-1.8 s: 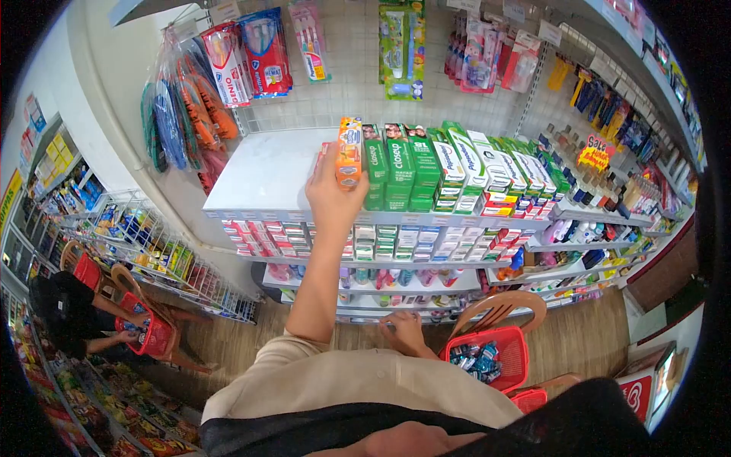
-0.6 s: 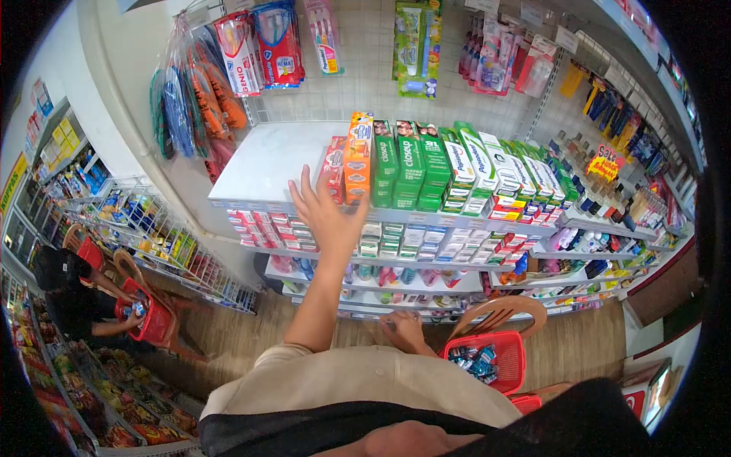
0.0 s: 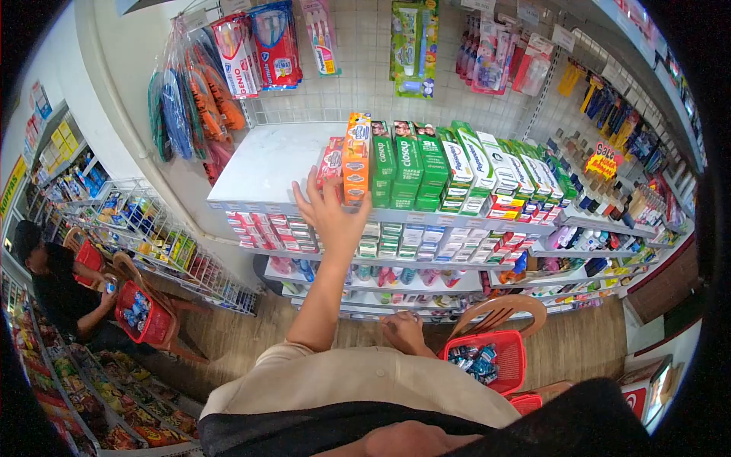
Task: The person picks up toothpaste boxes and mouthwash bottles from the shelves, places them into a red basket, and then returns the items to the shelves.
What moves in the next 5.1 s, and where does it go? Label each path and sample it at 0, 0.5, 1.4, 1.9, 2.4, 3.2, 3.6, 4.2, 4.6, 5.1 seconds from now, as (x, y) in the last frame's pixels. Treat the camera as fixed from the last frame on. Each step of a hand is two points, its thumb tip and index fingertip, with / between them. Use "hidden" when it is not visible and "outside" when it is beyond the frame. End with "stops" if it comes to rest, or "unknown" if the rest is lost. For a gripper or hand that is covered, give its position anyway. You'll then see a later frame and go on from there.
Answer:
left hand: (366, 194)/(338, 177) (366, 185)/(333, 162) (367, 174)/(343, 142) (368, 170)/(342, 140) (394, 177)/(390, 159) (393, 176)/(376, 158) (392, 176)/(377, 163) (369, 169)/(337, 146) (366, 165)/(347, 142) (370, 169)/(345, 148)
right hand: (384, 326)/(386, 321) (384, 327)/(385, 321) (384, 330)/(386, 323) (384, 332)/(386, 325) (394, 300)/(396, 293) (407, 306)/(408, 300) (409, 305)/(409, 298) (412, 306)/(411, 298) (416, 307)/(415, 299) (420, 303)/(420, 298)

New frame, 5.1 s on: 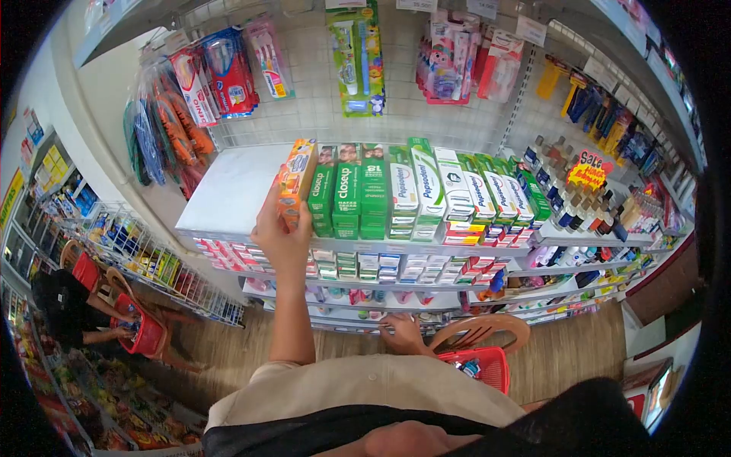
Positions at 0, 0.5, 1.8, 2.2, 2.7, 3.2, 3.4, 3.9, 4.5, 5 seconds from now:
left hand: (303, 203)/(276, 184) (305, 234)/(270, 219) (285, 228)/(261, 217) (286, 228)/(262, 217) (286, 227)/(268, 218) (288, 227)/(267, 217) (288, 228)/(267, 217) (285, 228)/(268, 221) (287, 230)/(267, 220) (265, 251)/(242, 232)
right hand: (381, 326)/(383, 322) (413, 290)/(411, 281) (394, 303)/(392, 298) (390, 303)/(388, 298) (387, 304)/(386, 299) (387, 305)/(386, 299) (386, 306)/(385, 300) (387, 303)/(385, 297) (401, 228)/(403, 213) (396, 205)/(400, 198)

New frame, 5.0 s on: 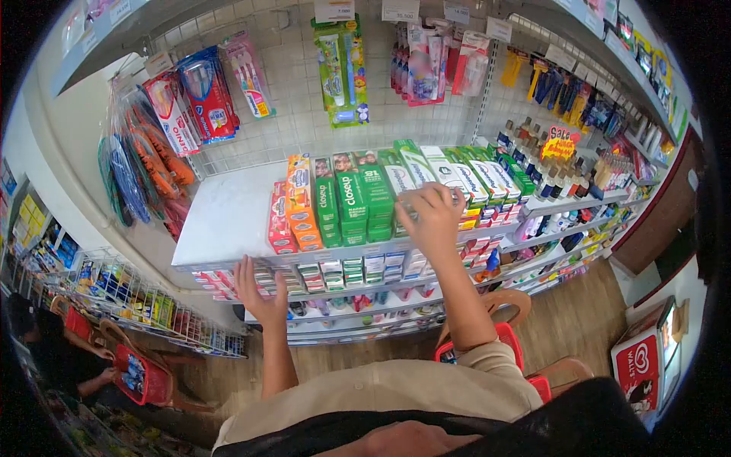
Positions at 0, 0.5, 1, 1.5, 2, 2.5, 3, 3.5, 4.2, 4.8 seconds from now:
left hand: (277, 271)/(251, 256) (296, 300)/(281, 283) (315, 310)/(311, 297) (407, 447)/(427, 443) (497, 357)/(506, 362) (432, 353)/(435, 358) (425, 359)/(428, 362) (402, 360)/(406, 363) (430, 353)/(432, 356) (388, 390)/(383, 393)
right hand: (401, 204)/(405, 196) (415, 206)/(422, 188) (432, 231)/(437, 208) (508, 265)/(521, 250) (530, 188)/(536, 170) (527, 187)/(528, 176) (531, 196)/(537, 180) (489, 295)/(494, 286) (485, 390)/(483, 392) (482, 404)/(482, 404)

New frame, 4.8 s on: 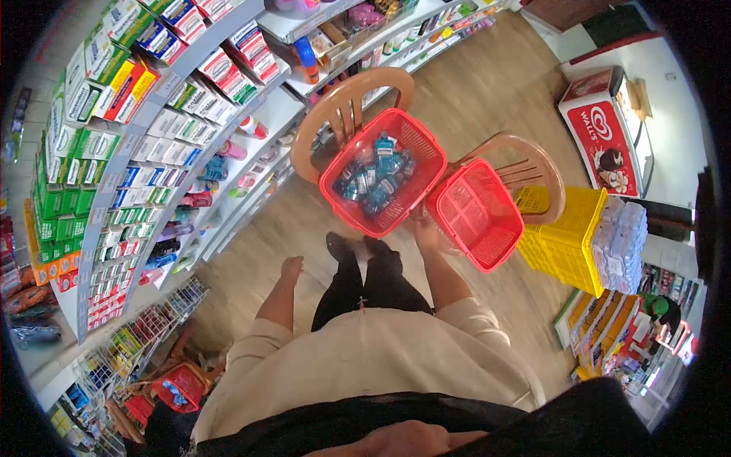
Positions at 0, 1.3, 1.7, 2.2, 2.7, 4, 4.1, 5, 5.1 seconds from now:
blue Listerine mouthwash bottle: hidden (378, 205) (367, 213) (372, 217) (350, 239) (119, 370) (113, 366) (47, 315) (44, 309)
blue Listerine mouthwash bottle: hidden (384, 144) (384, 144) (389, 159) (382, 183) (152, 353) (142, 346) (108, 306) (105, 304)
left hand: (303, 252)/(303, 255) (379, 194)/(375, 193) (376, 211)/(372, 206) (380, 212)/(380, 213) (358, 226)/(349, 226) (121, 374)/(109, 361) (113, 371)/(103, 358) (41, 325)/(40, 310) (37, 318)/(37, 305)
right hand: (414, 218)/(415, 216) (374, 185)/(372, 181) (376, 157)/(397, 150) (387, 176)/(388, 173) (382, 192)/(370, 182) (159, 333)/(147, 310) (156, 330)/(141, 305) (116, 279)/(109, 264) (116, 276)/(108, 263)

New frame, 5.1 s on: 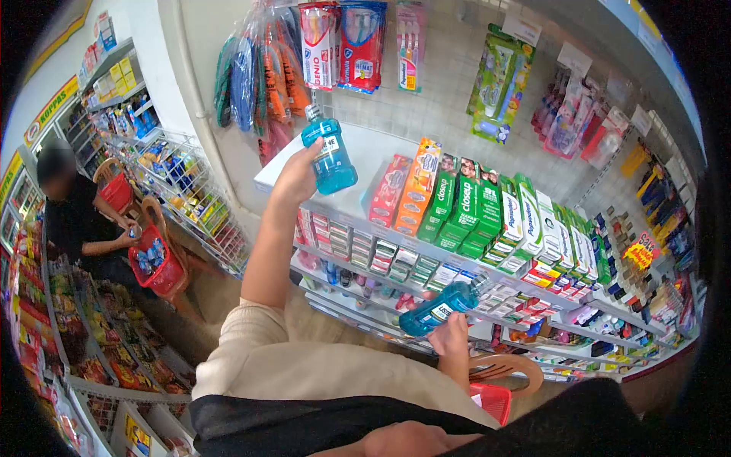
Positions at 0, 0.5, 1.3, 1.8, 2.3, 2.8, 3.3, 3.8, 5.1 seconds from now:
blue Listerine mouthwash bottle: (329, 153) (300, 120) (309, 128) (303, 125) (302, 125) (321, 125) (329, 126) (327, 127) (337, 125)
blue Listerine mouthwash bottle: (441, 307) (399, 304) (347, 301) (348, 294) (350, 296) (349, 302) stops
left hand: (321, 137)/(330, 138) (338, 153)/(341, 136) (373, 137)/(375, 123) (373, 140)/(379, 126) (372, 140)/(378, 125) (381, 137)/(387, 123) (379, 145)/(389, 127) (379, 147)/(389, 128) (368, 145)/(372, 118)
right hand: (455, 311)/(440, 288) (388, 318)/(390, 296) (343, 314)/(346, 297) (342, 309)/(347, 293) (345, 310)/(348, 295) (344, 314)/(350, 300) (347, 317)/(352, 302) (347, 313)/(352, 299) (354, 311)/(357, 296)

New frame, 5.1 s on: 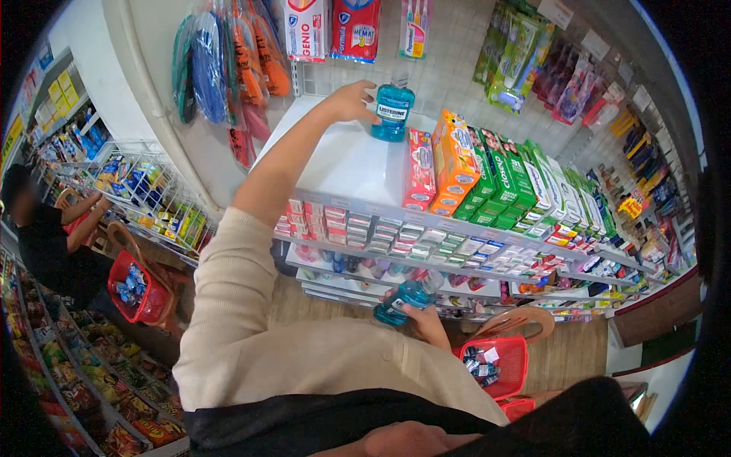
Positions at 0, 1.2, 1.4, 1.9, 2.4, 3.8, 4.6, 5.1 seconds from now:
blue Listerine mouthwash bottle: (405, 300) (373, 122) (377, 118) (387, 122) stops
left hand: (376, 120)/(372, 89) (376, 137)/(375, 105) (379, 125)/(377, 104) (388, 129)/(384, 112) (382, 140)/(380, 126) (383, 140)/(378, 127) (380, 142)/(379, 126) (375, 140)/(366, 115)
right hand: (400, 306)/(395, 288) (401, 252)/(430, 218) (400, 260)/(422, 230) (393, 267)/(404, 244) (387, 271)/(397, 248) (382, 271)/(390, 250) (384, 276)/(391, 254) (402, 285)/(408, 267)

